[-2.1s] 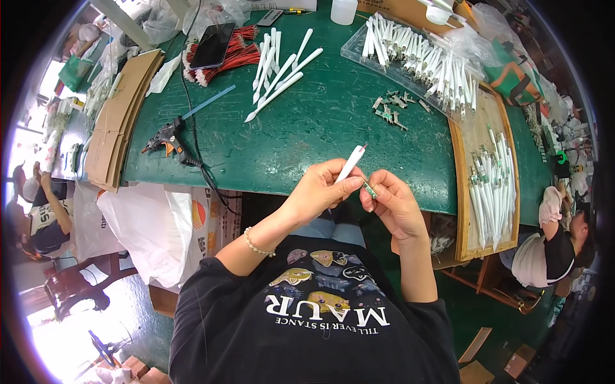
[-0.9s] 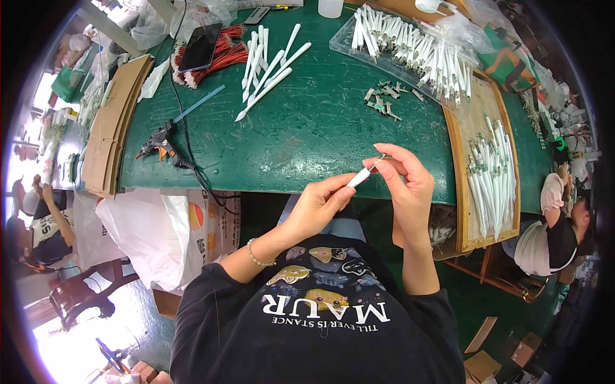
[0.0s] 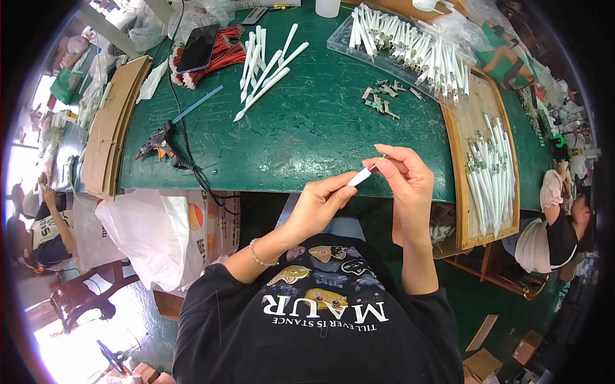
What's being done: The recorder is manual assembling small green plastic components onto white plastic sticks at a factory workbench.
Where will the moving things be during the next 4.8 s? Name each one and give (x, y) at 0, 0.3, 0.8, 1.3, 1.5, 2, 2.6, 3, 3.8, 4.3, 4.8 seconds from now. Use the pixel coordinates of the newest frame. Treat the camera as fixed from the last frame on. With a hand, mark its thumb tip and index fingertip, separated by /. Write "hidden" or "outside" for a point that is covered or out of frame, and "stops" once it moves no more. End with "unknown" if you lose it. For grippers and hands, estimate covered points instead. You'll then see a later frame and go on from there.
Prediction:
white plastic stick: (344, 190) (347, 189) (361, 178) (361, 178) (359, 180) (355, 182) (362, 188) (361, 183) (365, 188) (493, 183) hidden
small green circuit board: (380, 160) (380, 161) (388, 151) (389, 156) (390, 158) (388, 168) (389, 163) (385, 158) (386, 160) (490, 158) hidden
left hand: (354, 191)/(360, 174) (356, 188)/(364, 174) (366, 176)/(378, 173) (367, 178)/(373, 170) (366, 184)/(369, 174) (362, 185)/(366, 172) (370, 187)/(376, 180) (367, 181)/(377, 176) (375, 187)/(373, 179) (350, 188)/(356, 168) (282, 86)/(279, 79)
right hand: (382, 161)/(378, 148) (383, 163)/(376, 149) (411, 155)/(393, 146) (394, 160)/(397, 150) (394, 163)/(397, 158) (395, 168)/(398, 165) (399, 157)/(394, 153) (407, 157)/(389, 155) (381, 173)/(387, 149) (489, 169)/(491, 153) (467, 158)/(471, 144)

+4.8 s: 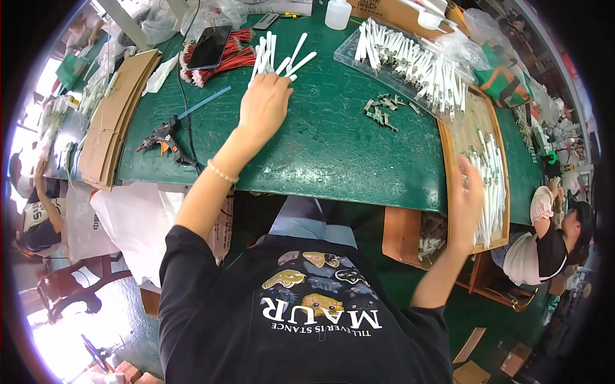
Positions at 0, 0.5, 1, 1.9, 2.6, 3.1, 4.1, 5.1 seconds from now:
white plastic stick: (270, 95) (290, 99) (349, 172) (353, 190) (353, 192) (352, 193) (352, 189) (356, 188)
small green circuit board: (392, 128) (401, 138) (378, 178) (381, 162) (380, 163) (378, 165) (377, 158) (384, 162)
left hand: (292, 92)/(290, 85) (307, 95)/(298, 94) (365, 172)/(361, 184) (356, 179)/(366, 194) (356, 179)/(367, 196) (357, 181)/(368, 195) (356, 172)/(368, 190) (365, 177)/(371, 189)
right hand: (462, 172)/(467, 159) (411, 141)/(414, 138) (381, 183)/(383, 174) (384, 163)/(383, 148) (380, 162)/(380, 150) (379, 163)/(379, 153) (379, 163)/(379, 149) (386, 166)/(386, 153)

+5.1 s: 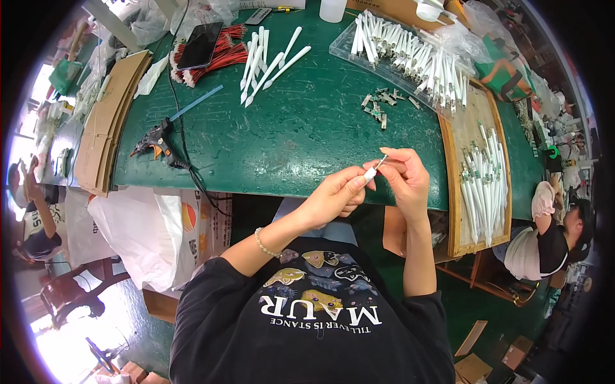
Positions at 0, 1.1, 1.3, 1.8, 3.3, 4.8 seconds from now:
white plastic stick: (353, 190) (353, 194) (351, 194) (350, 194) (342, 236) (343, 248)
small green circuit board: (381, 161) (379, 169) (376, 163) (373, 166) (364, 208) (347, 207)
left hand: (362, 176)/(368, 188) (364, 188)/(370, 177) (360, 176)/(374, 177) (358, 177)/(368, 180) (354, 217)/(364, 222) (347, 218)/(357, 224)
right hand: (383, 165)/(384, 151) (386, 171)/(385, 163) (381, 165)/(379, 155) (375, 168)/(374, 158) (382, 204)/(371, 196) (346, 238)/(348, 219)

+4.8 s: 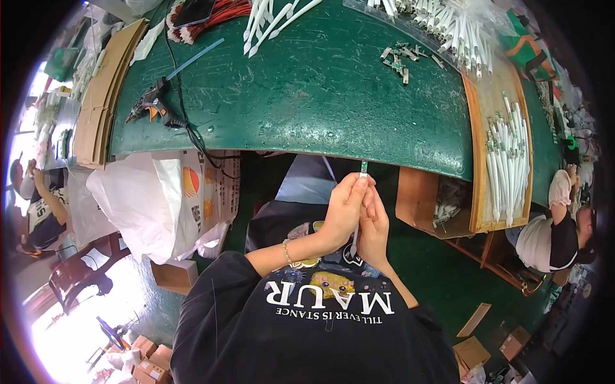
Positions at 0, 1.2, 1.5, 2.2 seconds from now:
white plastic stick: (358, 213) (516, 176) hidden hidden
white plastic stick: (295, 16) (295, 16) (295, 16) (366, 54)
small green circuit board: (406, 76) (406, 76) (406, 76) (424, 100)
left hand: (364, 179)/(374, 186) (384, 176)/(394, 162) (332, 33)/(333, 25) (369, 53)/(364, 56)
right hand: (362, 203)/(365, 181) (522, 172)/(525, 166) (484, 136)/(487, 127) (426, 99)/(426, 96)

